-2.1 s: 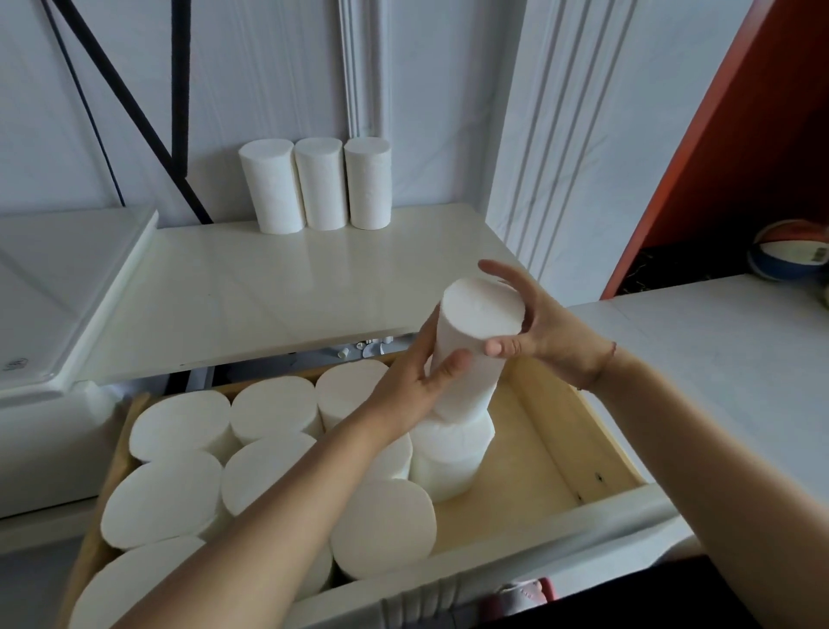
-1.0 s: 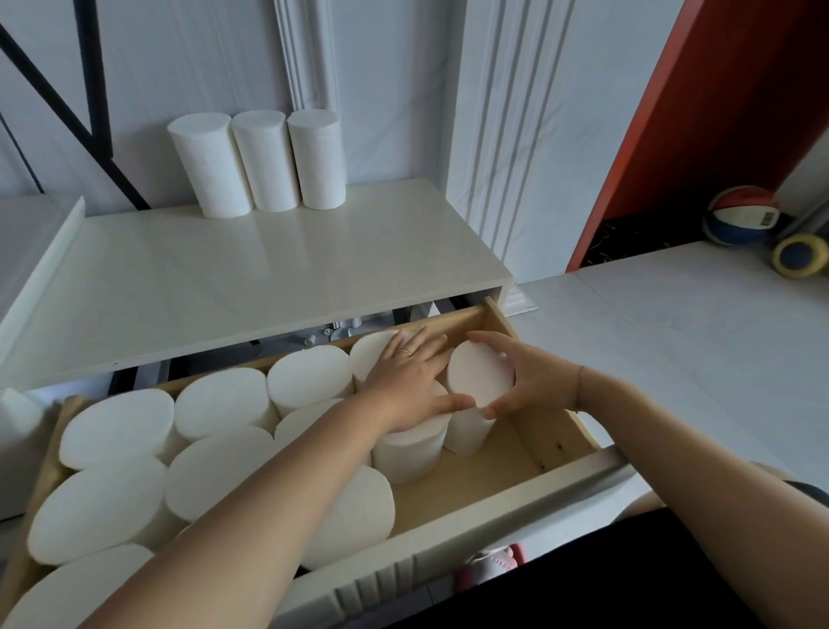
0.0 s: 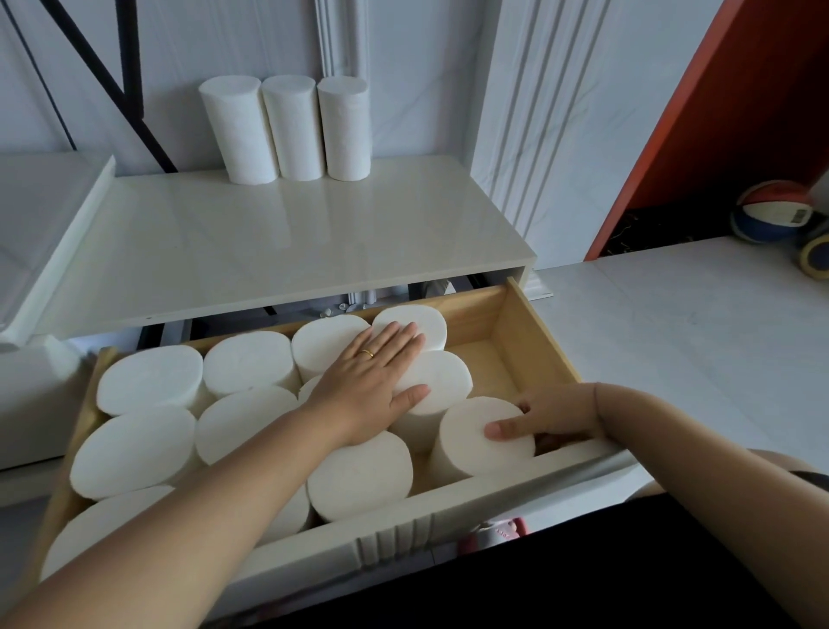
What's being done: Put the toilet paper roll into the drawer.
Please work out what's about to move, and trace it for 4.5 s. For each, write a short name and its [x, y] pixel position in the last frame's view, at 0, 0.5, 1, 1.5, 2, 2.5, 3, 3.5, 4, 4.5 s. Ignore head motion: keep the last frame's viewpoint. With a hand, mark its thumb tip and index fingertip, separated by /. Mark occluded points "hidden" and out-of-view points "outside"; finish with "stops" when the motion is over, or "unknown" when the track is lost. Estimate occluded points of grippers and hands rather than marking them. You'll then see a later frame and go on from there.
white toilet paper roll: [479, 441] [454, 449] [460, 442] stops
white toilet paper roll: [346, 128] [346, 128] [346, 128] [346, 128] [343, 126] [344, 136] [340, 139] [361, 166] [463, 228] [496, 297]
left hand: [423, 380]/[422, 323] [418, 385]/[417, 326] [397, 367]/[387, 311] [360, 285]/[338, 256] [355, 283]/[335, 262] [353, 284]/[334, 263] [354, 284]/[335, 262] [351, 286]/[334, 264] [372, 289]/[349, 257] [494, 284]/[463, 249]
right hand: [481, 425]/[486, 437] [458, 438]/[463, 446] [442, 335]/[481, 349] [351, 194]/[386, 173] [321, 153]/[363, 124] [340, 169]/[365, 148] [321, 157]/[364, 131] [348, 193]/[373, 159] [453, 268]/[458, 217] [496, 335]/[493, 271]

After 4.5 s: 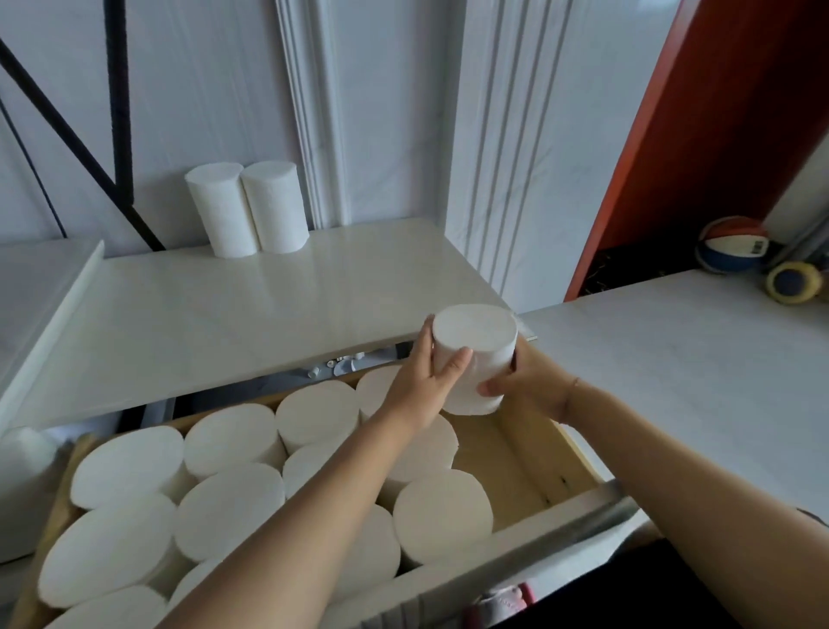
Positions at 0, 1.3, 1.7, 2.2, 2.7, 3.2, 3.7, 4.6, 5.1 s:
white toilet paper roll: [473, 357] [457, 377] [459, 384] [446, 380] stops
white toilet paper roll: [276, 208] [276, 208] [276, 208] [276, 208] [276, 208] [275, 204] [293, 226] [394, 312] [407, 351]
left hand: [469, 345]/[439, 311] [451, 378]/[427, 340] [444, 383]/[424, 343] [311, 354]/[284, 320] [289, 348]/[272, 331] [291, 351]/[273, 336] [288, 350]/[271, 334] [382, 363]/[361, 322] [426, 387]/[398, 332]
right hand: [477, 393]/[470, 329] [456, 353]/[458, 381] [461, 360]/[478, 381] [346, 306]/[358, 278] [275, 244]/[320, 220] [259, 226]/[301, 193] [279, 256]/[312, 220] [351, 358]/[412, 300] [409, 377]/[428, 316]

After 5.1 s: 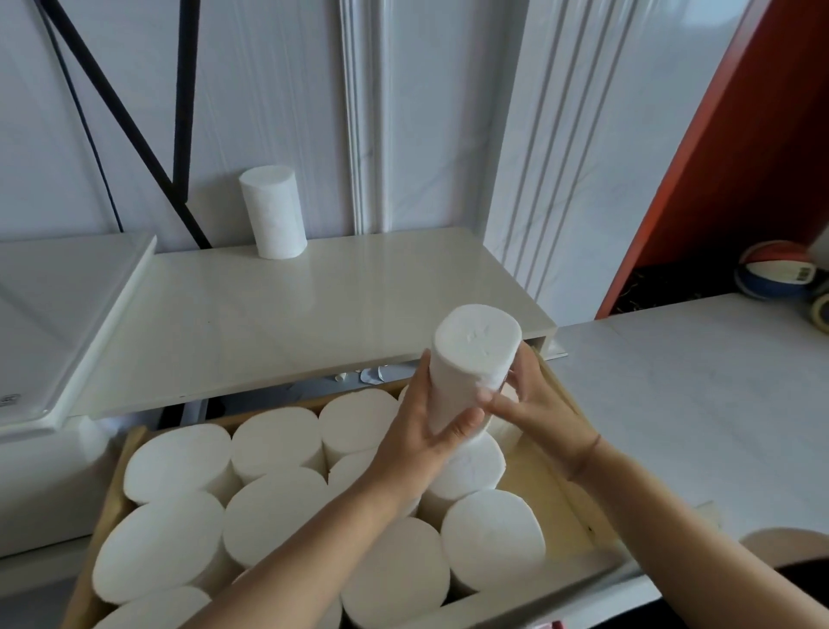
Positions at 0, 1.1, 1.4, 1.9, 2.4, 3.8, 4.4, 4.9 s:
white toilet paper roll: [469, 366] [572, 406] [554, 421] [535, 448] [532, 452] hidden hidden [531, 440]
white toilet paper roll: [273, 211] [273, 211] [273, 211] [273, 211] [273, 211] [273, 211] [274, 210] [309, 261]
left hand: [485, 403]/[453, 344] [552, 367]/[551, 352] [539, 383]/[533, 366] [508, 416]/[502, 380] [511, 424]/[509, 382] [333, 378]/[310, 351] stops
right hand: [471, 393]/[481, 329] [598, 361]/[572, 348] [565, 381]/[561, 370] [547, 429]/[530, 422] [538, 436]/[529, 429] [262, 240]/[313, 211] [254, 231]/[299, 201] [288, 296]/[310, 255]

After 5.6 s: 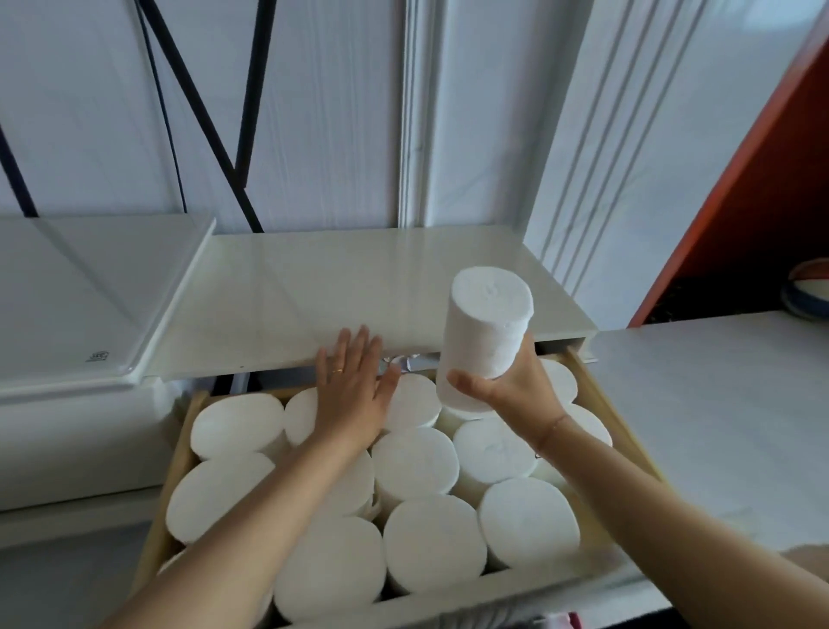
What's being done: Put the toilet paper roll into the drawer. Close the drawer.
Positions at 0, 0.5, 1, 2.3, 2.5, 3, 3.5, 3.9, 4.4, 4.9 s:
white toilet paper roll: [482, 337] [543, 376] [572, 385] [649, 490] [648, 493] [646, 498] [642, 502] [642, 502] [642, 502] hidden
wooden drawer with white front: [414, 490] [414, 490] [414, 490] [414, 490] [414, 490] [414, 490] [414, 490] [414, 490] [412, 482] [404, 434]
left hand: [392, 360]/[377, 329] [528, 364]/[492, 329] [534, 338]/[531, 329] [603, 445]/[623, 439] [602, 448]/[621, 441] [595, 461]/[618, 440] [596, 452]/[615, 439] [552, 541]/[538, 504] [392, 538]/[358, 464] [377, 414]/[349, 378]
right hand: [447, 375]/[477, 319] [588, 355]/[564, 321] [600, 320]/[545, 328] [643, 439]/[614, 435] [633, 447]/[611, 439] [631, 466]/[617, 444] [625, 456]/[615, 437] [570, 493]/[558, 479] [497, 513]/[504, 462] [460, 408]/[476, 367]

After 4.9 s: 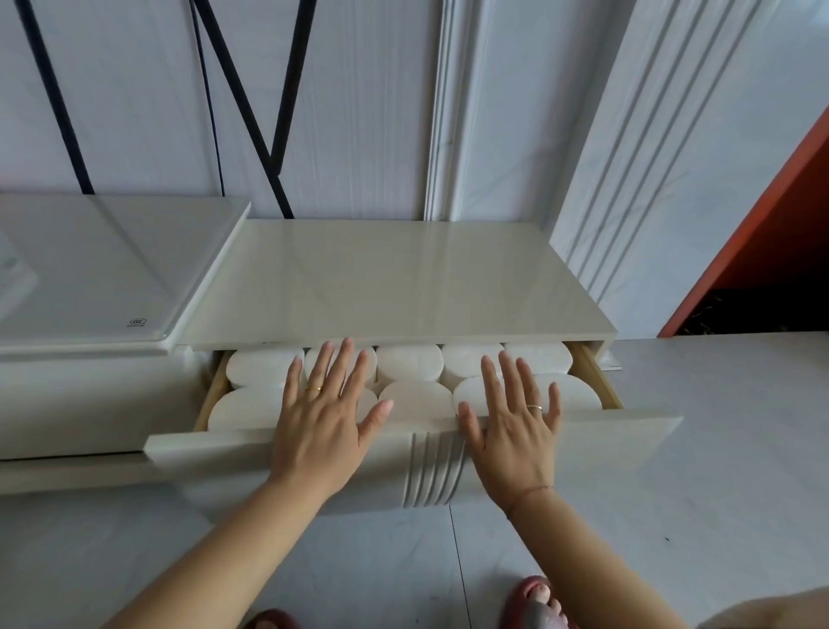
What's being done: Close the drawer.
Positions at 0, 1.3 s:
wooden drawer with white front: [412, 421] [406, 379]
left hand: [385, 397]/[361, 361] [374, 322]/[358, 315]
right hand: [465, 398]/[485, 360] [454, 324]/[466, 310]

